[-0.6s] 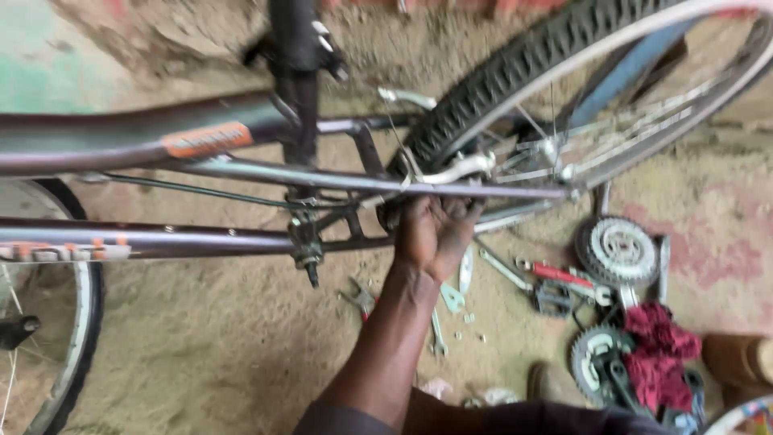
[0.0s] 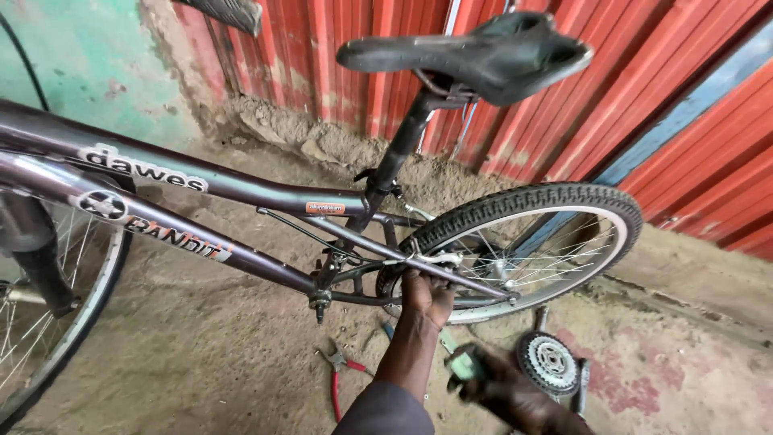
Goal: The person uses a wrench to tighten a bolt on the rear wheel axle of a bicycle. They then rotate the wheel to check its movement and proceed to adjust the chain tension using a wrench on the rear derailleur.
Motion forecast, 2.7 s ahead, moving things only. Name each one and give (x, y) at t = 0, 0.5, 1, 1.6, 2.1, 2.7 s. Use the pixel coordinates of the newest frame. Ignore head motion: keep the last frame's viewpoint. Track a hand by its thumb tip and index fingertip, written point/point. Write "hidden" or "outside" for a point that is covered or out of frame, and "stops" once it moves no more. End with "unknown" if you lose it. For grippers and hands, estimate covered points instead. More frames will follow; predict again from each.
green folding hex key multi-tool: (461, 364) (524, 251) (509, 247) (462, 416) hidden hidden
left hand: (416, 259)/(428, 260) (426, 263)/(432, 262) (425, 268)/(430, 263) stops
right hand: (488, 397)/(485, 361) (534, 231)/(516, 219) (513, 218)/(503, 215) (453, 429)/(449, 416) (453, 433)/(459, 425) (479, 314)/(481, 312)

